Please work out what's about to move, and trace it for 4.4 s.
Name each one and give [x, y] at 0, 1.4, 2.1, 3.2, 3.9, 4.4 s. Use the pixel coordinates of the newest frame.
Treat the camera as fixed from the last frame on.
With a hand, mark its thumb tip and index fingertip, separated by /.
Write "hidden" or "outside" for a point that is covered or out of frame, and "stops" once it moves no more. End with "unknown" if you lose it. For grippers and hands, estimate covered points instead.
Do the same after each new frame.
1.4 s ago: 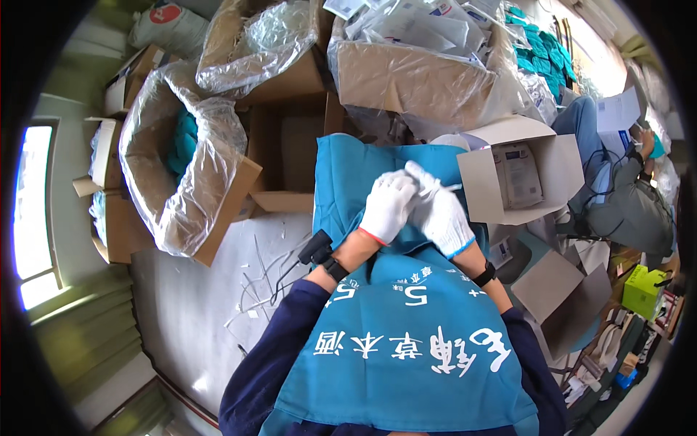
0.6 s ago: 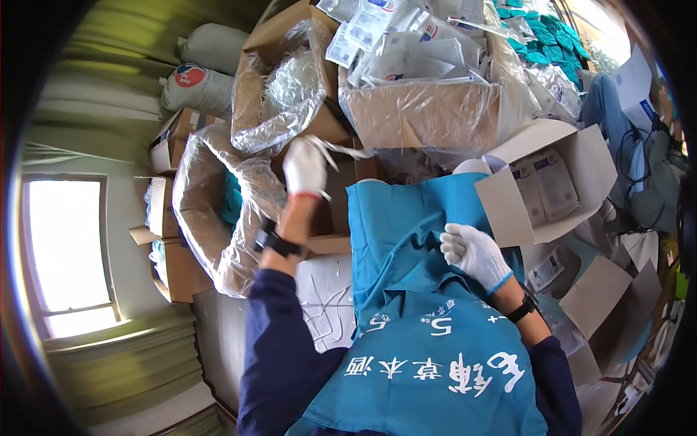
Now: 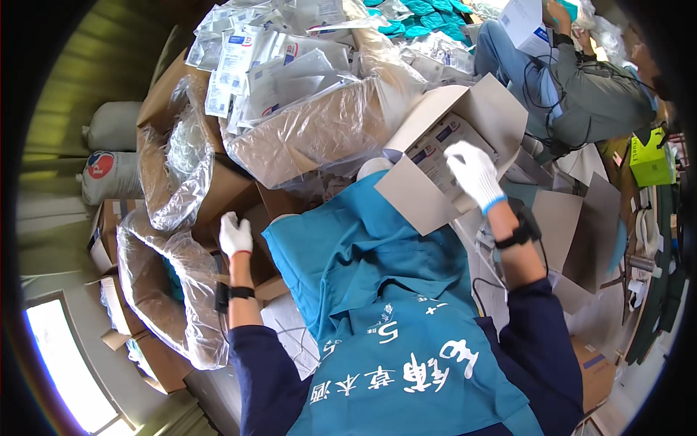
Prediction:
white printed mask packet: [463, 142] [344, 207] [370, 260] [307, 240] [347, 193] [295, 143]
teal folded face mask: hidden hidden hidden [296, 211] [219, 253] [255, 243]
left hand: [242, 218]/[234, 215] [341, 217]/[322, 194] [366, 241]/[366, 234] [253, 243]/[255, 232] [190, 273]/[192, 265] [230, 249]/[232, 243]
right hand: [446, 162]/[449, 158] [366, 220]/[363, 202] [369, 231]/[369, 231] [345, 238]/[337, 233] [379, 194]/[376, 190] [293, 158]/[284, 129]

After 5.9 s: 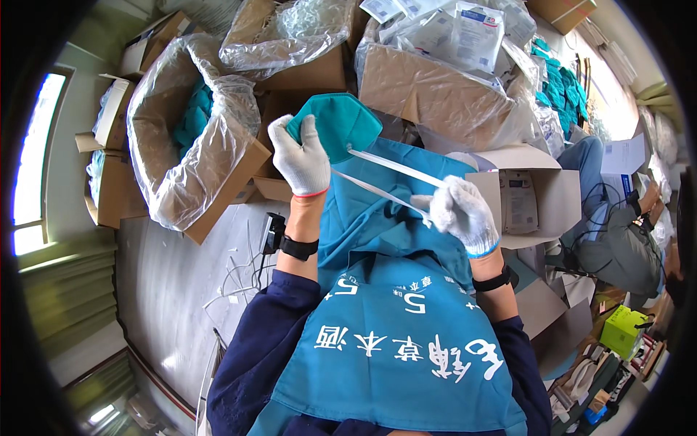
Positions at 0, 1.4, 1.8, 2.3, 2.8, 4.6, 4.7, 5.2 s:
teal folded face mask: [335, 126] [311, 164] [325, 174] [322, 178] [321, 179] [334, 180] [332, 174] [328, 168]
white elastic straps: [394, 181] [362, 178] [363, 186] [346, 186] [346, 187] [351, 180] [354, 183] [364, 190]
left hand: [309, 116]/[293, 119] [283, 164]/[290, 165] [315, 168]/[308, 154] [387, 186]/[388, 188] [387, 187]/[386, 188] [385, 187]/[370, 199] [361, 175]/[350, 187] [351, 164]/[353, 166]
right hand: [463, 185]/[457, 207] [407, 187]/[406, 181] [398, 192]/[396, 185] [407, 185]/[405, 182] [404, 186]/[400, 184] [384, 198]/[381, 194] [357, 184]/[350, 189] [368, 190]/[368, 205]

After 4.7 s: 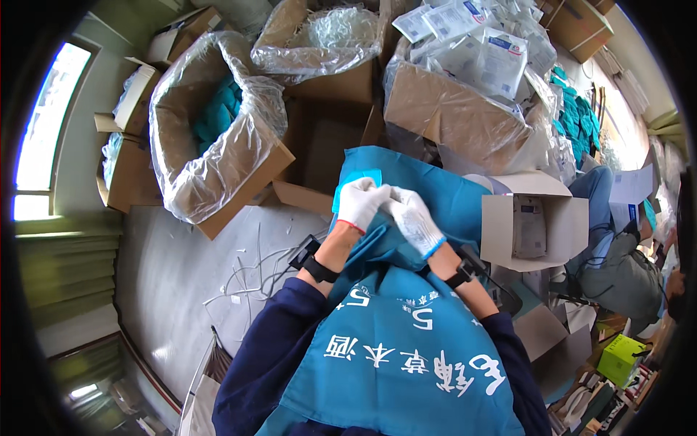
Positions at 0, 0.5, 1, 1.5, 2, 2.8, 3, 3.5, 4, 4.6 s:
teal folded face mask: [357, 183] [352, 178] [353, 174] [348, 190] [405, 154] [393, 168] [398, 193] [373, 213] [326, 179] [413, 169]
white elastic straps: [378, 195] [385, 203] [381, 204] [378, 204] [411, 198] [400, 223] [413, 189] [403, 206] [358, 246] [408, 224]
left hand: [385, 188]/[373, 198] [374, 176]/[375, 179] [361, 178]/[362, 185] [413, 237]/[404, 238] [392, 208]/[379, 194] [392, 172]/[397, 182] [411, 199]/[415, 198] [383, 218]/[389, 228] [349, 194]/[351, 208] [381, 215]/[363, 189]
right hand: [381, 196]/[374, 200] [389, 203]/[388, 218] [432, 202]/[426, 199] [381, 189]/[383, 197] [420, 178]/[413, 182] [440, 178]/[426, 174] [443, 155]/[432, 153] [419, 144]/[416, 142] [433, 144]/[414, 151] [427, 180]/[424, 191]

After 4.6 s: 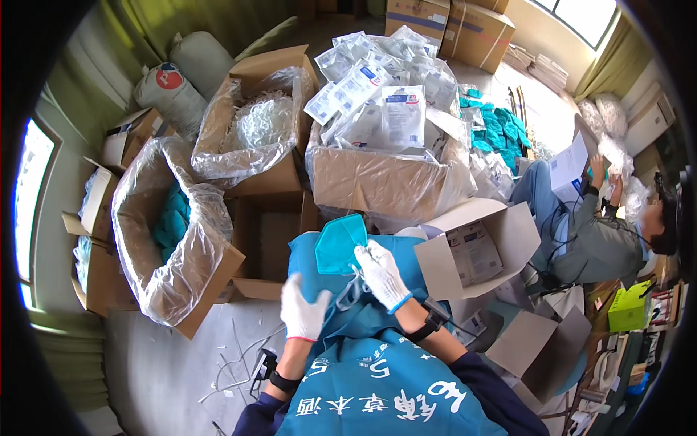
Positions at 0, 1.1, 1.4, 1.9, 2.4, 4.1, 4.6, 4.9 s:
teal folded face mask: [341, 244] [327, 287] [306, 275] [314, 311] hidden hidden hidden hidden
white elastic straps: [350, 292] [377, 315] [385, 321] [411, 305] hidden hidden hidden hidden
left hand: [325, 291]/[304, 273] [319, 253]/[318, 266] [289, 254]/[294, 266] [295, 307]/[292, 303] [219, 233]/[205, 225] [309, 246]/[295, 235] [306, 245]/[292, 235] [348, 247]/[345, 224]
right hand: [356, 250]/[356, 260] [343, 250]/[349, 271] [388, 280]/[393, 302] [407, 280]/[402, 286] [401, 267]/[389, 264] [472, 246]/[477, 240] [474, 242]/[475, 237] [499, 246]/[498, 240]

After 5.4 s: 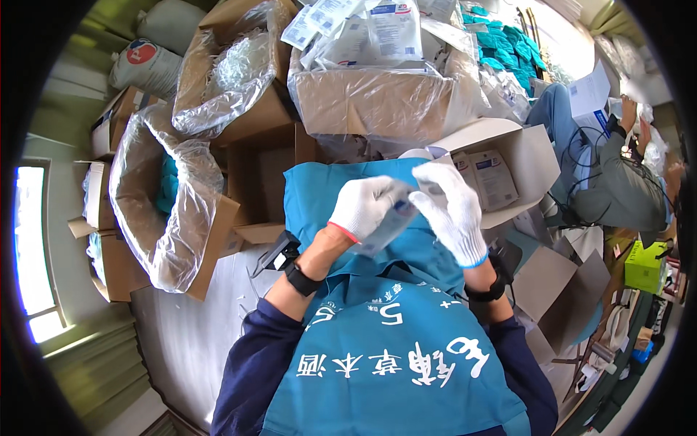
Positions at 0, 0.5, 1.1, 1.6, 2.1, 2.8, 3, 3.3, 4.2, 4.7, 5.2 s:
white printed mask packet: [389, 220] [397, 243] [369, 213] [338, 202] [353, 220] [395, 95] [399, 41] [389, 63] hidden hidden hidden
teal folded face mask: hidden hidden hidden [345, 172] [339, 207] [278, 221] [316, 229] [350, 233] [314, 217] [310, 211] [384, 236]
white printed mask packet: [493, 180] [493, 180] [493, 180] [493, 180] [493, 180] hidden hidden hidden [495, 180] [496, 180] [417, 178]
left hand: [397, 192]/[403, 188] [399, 220]/[398, 218] [352, 202]/[355, 200] [296, 175]/[303, 174] [342, 206]/[340, 198] [236, 199]/[253, 201] [280, 202]/[292, 208] [330, 228]/[329, 218] [305, 191]/[293, 188] [298, 184]/[291, 191] [393, 181]/[392, 167]
right hand: [411, 202]/[414, 184] [402, 210]/[405, 208] [369, 183]/[360, 184] [372, 232]/[371, 189] [381, 221]/[367, 204] [425, 101]/[425, 96] [428, 47]/[426, 40] [410, 69]/[419, 49] [465, 172]/[471, 167] [519, 155]/[522, 152] [447, 170]/[454, 160]

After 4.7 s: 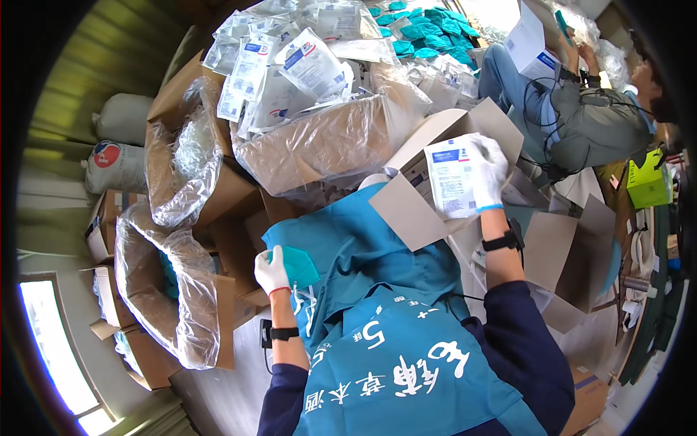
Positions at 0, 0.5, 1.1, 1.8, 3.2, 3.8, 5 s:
teal folded face mask: [296, 267] [355, 277] [338, 306] hidden [294, 304] [265, 305] [282, 225]
white printed mask packet: [454, 177] [359, 219] [353, 261] [347, 240] [309, 259] [332, 59] [260, 106]
teal folded face mask: hidden hidden hidden hidden [307, 256] [242, 261] [277, 288]
left hand: [276, 247]/[273, 254] [344, 226]/[340, 212] [342, 263]/[343, 261] [333, 277]/[335, 278] [299, 269]/[290, 251] [233, 282]/[233, 278] [224, 278]/[256, 270]
right hand: [469, 142]/[471, 137] [389, 197]/[391, 185] [350, 250]/[347, 245] [338, 218]/[340, 222] [347, 237]/[318, 235] [351, 61]/[351, 53] [301, 221]/[294, 219]

